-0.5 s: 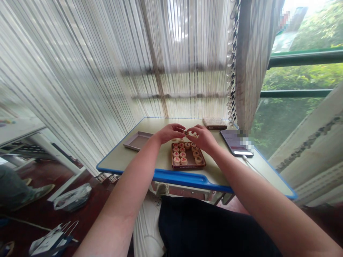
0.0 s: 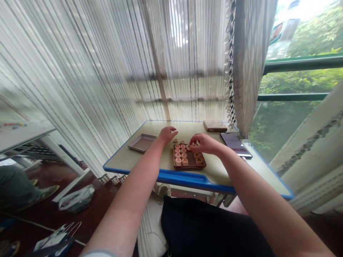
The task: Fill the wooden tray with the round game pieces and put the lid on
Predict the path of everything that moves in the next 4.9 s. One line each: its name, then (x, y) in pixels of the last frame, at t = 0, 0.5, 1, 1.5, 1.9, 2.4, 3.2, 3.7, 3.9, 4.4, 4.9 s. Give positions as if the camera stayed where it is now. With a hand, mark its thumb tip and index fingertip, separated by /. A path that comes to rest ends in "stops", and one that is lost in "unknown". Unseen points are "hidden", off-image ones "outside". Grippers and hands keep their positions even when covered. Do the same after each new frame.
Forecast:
round wooden game piece: (189, 146) (189, 152) stops
round wooden game piece: hidden hidden hidden hidden hidden hidden hidden hidden (208, 146) (206, 148) (198, 146)
left hand: (178, 132)/(176, 130) (176, 135)/(175, 133) (175, 135)/(174, 134) (175, 135)/(175, 135) (176, 136)/(176, 136) (176, 137)/(176, 134) (176, 141)/(177, 139) stops
right hand: (192, 148)/(191, 146) (191, 156)/(191, 154) (191, 157)/(191, 155) (191, 155)/(192, 154) (190, 154)/(191, 153) (190, 154)/(190, 153) (190, 148)/(191, 148) (203, 140)/(205, 137) (206, 144)/(208, 144) (208, 153)/(203, 146) (199, 148)/(198, 146)

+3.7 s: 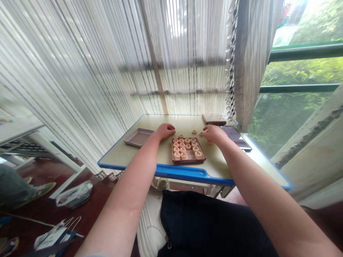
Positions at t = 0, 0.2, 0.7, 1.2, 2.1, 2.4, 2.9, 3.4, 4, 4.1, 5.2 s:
round wooden game piece: (173, 132) (173, 132) hidden hidden hidden hidden (175, 132) (185, 130) (186, 130) (186, 130) (190, 152)
round wooden game piece: hidden (207, 140) (204, 141) (197, 139) (187, 145) stops
left hand: (175, 133)/(175, 130) (174, 133)/(175, 130) (175, 133)/(175, 130) (175, 132)/(175, 130) (175, 132)/(175, 131) (176, 132)/(175, 132) (178, 133)/(178, 130) (184, 132)/(186, 128) (186, 131)/(186, 132) (186, 130)/(186, 131) (177, 120)/(177, 121)
right hand: (201, 134)/(204, 131) (204, 137)/(206, 137) (207, 146)/(202, 139) (198, 141)/(197, 139) (188, 147)/(188, 143) (187, 146)/(188, 142) (195, 132)/(193, 130) (187, 134)/(186, 129) (187, 133)/(190, 130) (187, 134)/(187, 127) (191, 158)/(192, 151)

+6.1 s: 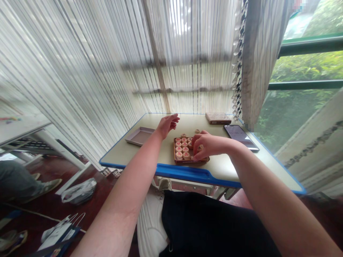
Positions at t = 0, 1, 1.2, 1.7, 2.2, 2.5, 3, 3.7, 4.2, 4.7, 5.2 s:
round wooden game piece: hidden hidden hidden hidden hidden (204, 132) (207, 134) (193, 144) (193, 153) stops
left hand: (177, 114)/(179, 119) (173, 111)/(178, 117) (179, 118)/(180, 120) (183, 134)/(184, 134) (184, 136)/(185, 135) (185, 133)/(184, 132) (184, 133)/(183, 132) stops
right hand: (195, 159)/(197, 157) (193, 155)/(191, 151) (195, 138)/(193, 133) (195, 155)/(191, 154) (200, 127)/(197, 124) (204, 132)/(202, 130) (208, 132)/(207, 130) (195, 147)/(195, 142) (194, 161)/(195, 153) (196, 158)/(192, 154) (194, 157)/(193, 153)

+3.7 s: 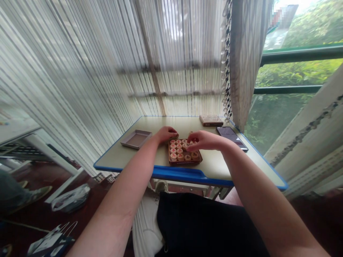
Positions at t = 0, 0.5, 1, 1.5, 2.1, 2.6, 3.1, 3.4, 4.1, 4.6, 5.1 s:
round wooden game piece: (176, 136) (176, 136) (176, 136) (176, 136) (177, 129) (183, 129) (186, 129) (185, 130) (186, 140) (186, 150) (186, 152)
round wooden game piece: (186, 146) (187, 154) (187, 152) (187, 152) (186, 152) (186, 152) (186, 152) (186, 152) (186, 152) hidden hidden
left hand: (178, 135)/(177, 134) (178, 135)/(177, 135) (178, 135)/(177, 135) (177, 135)/(177, 134) (178, 131)/(177, 129) (182, 133)/(182, 131) (184, 131)/(185, 131) (184, 130)/(185, 131) (175, 123)/(175, 124) stops
right hand: (188, 149)/(189, 143) (187, 161)/(188, 154) (189, 159)/(186, 155) (188, 158)/(187, 154) (188, 139)/(186, 137) (185, 131)/(184, 127) (188, 129)/(190, 125) (187, 130)/(188, 127) (187, 142)/(186, 139) (187, 152)/(186, 150) (190, 150)/(186, 152)

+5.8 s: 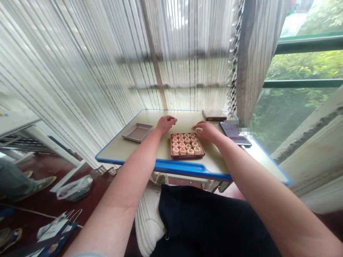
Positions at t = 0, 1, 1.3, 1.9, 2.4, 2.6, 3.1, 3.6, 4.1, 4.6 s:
round wooden game piece: (195, 128) (200, 127) (198, 128) (188, 142) stops
right hand: (197, 130)/(193, 129) (199, 131)/(199, 126) (198, 130)/(196, 124) (191, 145)/(187, 142) (190, 147)/(186, 143) (191, 146)/(188, 144) (192, 138)/(188, 136) (192, 131)/(190, 130) (192, 132)/(190, 130) (192, 152)/(189, 150)

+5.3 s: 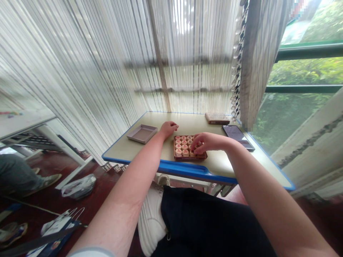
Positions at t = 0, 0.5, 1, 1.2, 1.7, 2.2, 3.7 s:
right hand: (195, 153)/(192, 150) (198, 132)/(195, 130) (203, 135)/(198, 134) (201, 133)/(197, 131) (200, 147)/(196, 146) (198, 138)/(195, 138) (196, 136)/(196, 136)

